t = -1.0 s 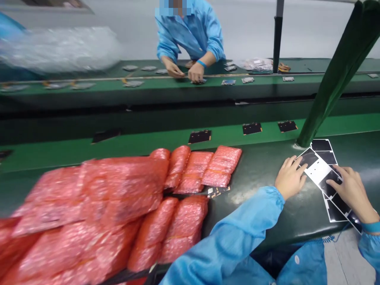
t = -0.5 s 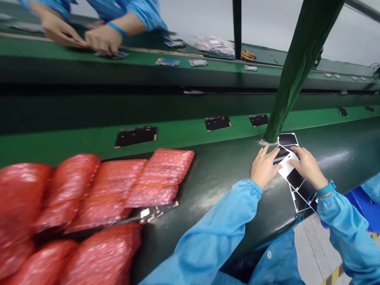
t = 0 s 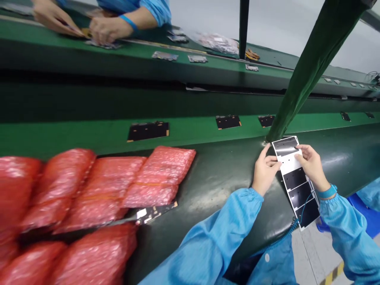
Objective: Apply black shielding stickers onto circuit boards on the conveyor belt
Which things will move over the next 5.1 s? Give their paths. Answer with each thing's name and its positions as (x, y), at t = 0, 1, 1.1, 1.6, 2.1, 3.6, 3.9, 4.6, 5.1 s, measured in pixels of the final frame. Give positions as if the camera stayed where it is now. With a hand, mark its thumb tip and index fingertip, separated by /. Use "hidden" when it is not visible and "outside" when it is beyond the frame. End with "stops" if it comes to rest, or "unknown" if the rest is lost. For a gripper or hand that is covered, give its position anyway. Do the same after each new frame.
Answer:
white backing sheet of black stickers: (295, 180) (289, 195) (289, 195) (289, 196) (290, 197) (298, 182) stops
black shielding sticker: (286, 146) (292, 154) (292, 154) (291, 154) (296, 156) (224, 215) (244, 207) (258, 212) (255, 218)
circuit board: (156, 212) (156, 212) (156, 212) (156, 212) (156, 212) (156, 212) (163, 215) (188, 235) (226, 237)
black shielding sticker: (294, 179) (290, 188) (290, 188) (289, 191) (290, 193) (298, 180) stops
left hand: (282, 163)/(269, 145) (282, 169)/(285, 148) (283, 169)/(286, 148) (282, 169)/(281, 147) (280, 170)/(278, 148) (214, 227)/(220, 207) (186, 248)/(181, 219) (186, 247)/(186, 233) (212, 262)/(219, 224)
right hand: (295, 155)/(295, 149) (291, 165)/(289, 168) (292, 165)/(289, 170) (289, 165)/(289, 165) (301, 153)/(301, 155) (237, 208)/(241, 210) (256, 201)/(260, 202) (267, 206)/(272, 206) (266, 210)/(271, 213)

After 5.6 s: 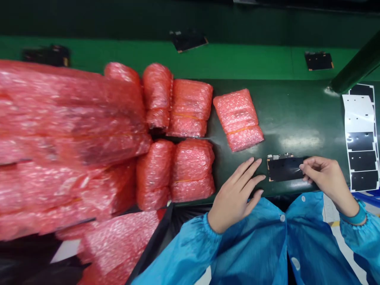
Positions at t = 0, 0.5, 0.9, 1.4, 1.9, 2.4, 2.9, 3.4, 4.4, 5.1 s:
circuit board: (284, 165) (284, 165) (284, 165) (284, 165) (284, 165) (283, 166) (283, 165) (284, 167) (282, 168) (283, 189)
left hand: (258, 190)/(266, 178) (260, 190)/(267, 180) (260, 189)/(267, 180) (261, 188)/(266, 180) (260, 188)/(266, 180) (262, 190)/(272, 176) (263, 194)/(276, 176) (263, 193)/(275, 175) (271, 179)/(276, 156) (270, 200)/(271, 207)
right hand: (297, 164)/(301, 169) (296, 165)/(301, 170) (296, 165)/(301, 170) (296, 166)/(300, 170) (296, 166)/(300, 171) (298, 167)/(299, 172) (298, 167)/(297, 169) (306, 164)/(301, 165) (302, 175)/(310, 150) (309, 185)/(303, 198)

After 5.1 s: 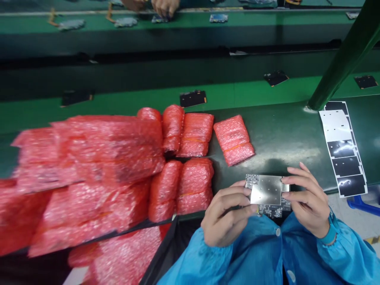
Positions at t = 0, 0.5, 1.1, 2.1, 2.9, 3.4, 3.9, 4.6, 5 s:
black shielding sticker: hidden hidden (229, 119) (225, 90) (239, 87) (250, 84) (288, 68) stops
circuit board: (268, 195) (268, 191) (235, 126) (227, 92) (273, 79) (250, 86) (288, 68) stops
left hand: (254, 203)/(256, 210) (248, 190)/(258, 198) (229, 129)/(234, 125) (230, 93)/(223, 86) (248, 123)/(251, 130) (248, 94)/(252, 81) (334, 160)/(337, 136) (329, 159)/(337, 139) (345, 149)/(352, 132)
right hand: (291, 190)/(283, 201) (287, 191)/(281, 194) (284, 166)/(277, 162) (281, 164)/(273, 165) (280, 165)/(270, 166) (282, 166)/(272, 167) outside/(374, 170) (348, 143)/(349, 136) (352, 142)/(352, 137)

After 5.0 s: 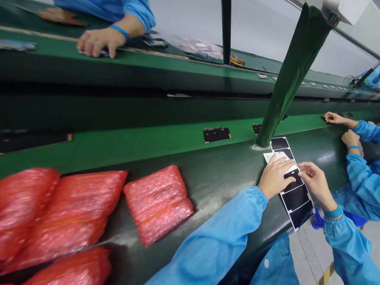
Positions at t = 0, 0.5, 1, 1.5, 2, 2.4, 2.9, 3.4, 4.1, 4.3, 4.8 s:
white backing sheet of black stickers: (291, 188) (298, 179) (292, 175) stops
red bubble wrap packet: (159, 204) (159, 204) (159, 211) (152, 219) (193, 187) (223, 155) (216, 162) (236, 171) (231, 176) (255, 182) (282, 232)
yellow rubber band: (163, 210) hidden hidden hidden (202, 213) (157, 232) (144, 226) (133, 221) stops
black shielding sticker: (292, 180) (298, 174) (295, 176) stops
left hand: (296, 178)/(297, 163) (296, 179)/(295, 162) (167, 217)/(170, 216) (162, 228)/(165, 224) (196, 230)/(192, 237) (154, 241)/(150, 257) (174, 178)/(177, 163) (210, 184)/(209, 180) (95, 202)/(82, 225) (72, 204)/(60, 223) (84, 158)/(91, 163)
right hand: (298, 172)/(298, 167) (304, 165)/(302, 164) (280, 199)/(278, 190) (163, 206)/(170, 180) (203, 170)/(207, 165) (229, 153)/(231, 147) (227, 153)/(225, 149) (253, 149)/(241, 145) (288, 146)/(280, 146) (310, 146)/(302, 146) outside/(379, 135)

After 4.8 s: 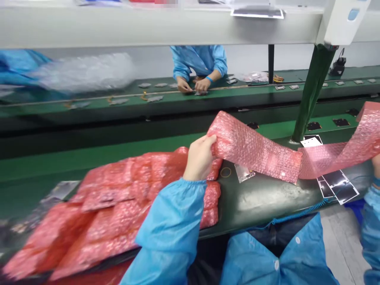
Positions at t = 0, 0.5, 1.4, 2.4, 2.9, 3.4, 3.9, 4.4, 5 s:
white backing sheet of black stickers: (335, 179) (335, 179) (335, 179) (335, 179) (335, 179) (335, 179) (335, 179) (335, 179) (326, 165)
red bubble wrap packet: (294, 162) (315, 117) (322, 123) outside hidden hidden hidden hidden hidden
circuit board with copper patches: hidden (273, 165) (273, 165) (273, 165) (273, 165) (273, 165) (272, 158) (273, 186) (267, 180)
circuit board with copper patches: hidden (285, 176) (285, 176) (285, 176) (285, 176) (284, 177) (296, 166) (286, 157) (285, 156)
left hand: (217, 133)/(218, 137) (271, 95)/(276, 100) (300, 151)/(309, 132) outside unknown
right hand: outside (352, 78)/(338, 81) (359, 92)/(373, 81) unknown

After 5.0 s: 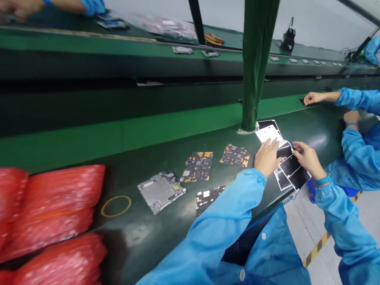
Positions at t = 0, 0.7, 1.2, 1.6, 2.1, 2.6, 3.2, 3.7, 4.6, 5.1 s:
circuit board with copper patches: (209, 199) (209, 199) (209, 199) (209, 199) (209, 199) (209, 199) (216, 205) (221, 210) (214, 207) (214, 207)
black shielding sticker: (285, 152) (285, 151) (284, 150) (284, 153) (282, 160) (285, 173) (249, 188) (236, 205) (226, 215) (225, 217)
left hand: (283, 158)/(281, 142) (282, 159)/(281, 145) (283, 154)/(281, 148) (285, 156)/(282, 146) (288, 167)/(282, 147) (275, 170)/(278, 158) (215, 211)/(212, 183) (216, 228)/(212, 201) (206, 221)/(211, 216) (207, 221)/(210, 213)
right hand: (294, 152)/(292, 144) (288, 145)/(287, 143) (287, 144)/(287, 144) (289, 146)/(290, 148) (291, 162)/(286, 166) (298, 168)/(301, 169) (256, 184)/(261, 187) (244, 196)/(252, 201) (237, 204)/(241, 202) (233, 204)/(241, 205)

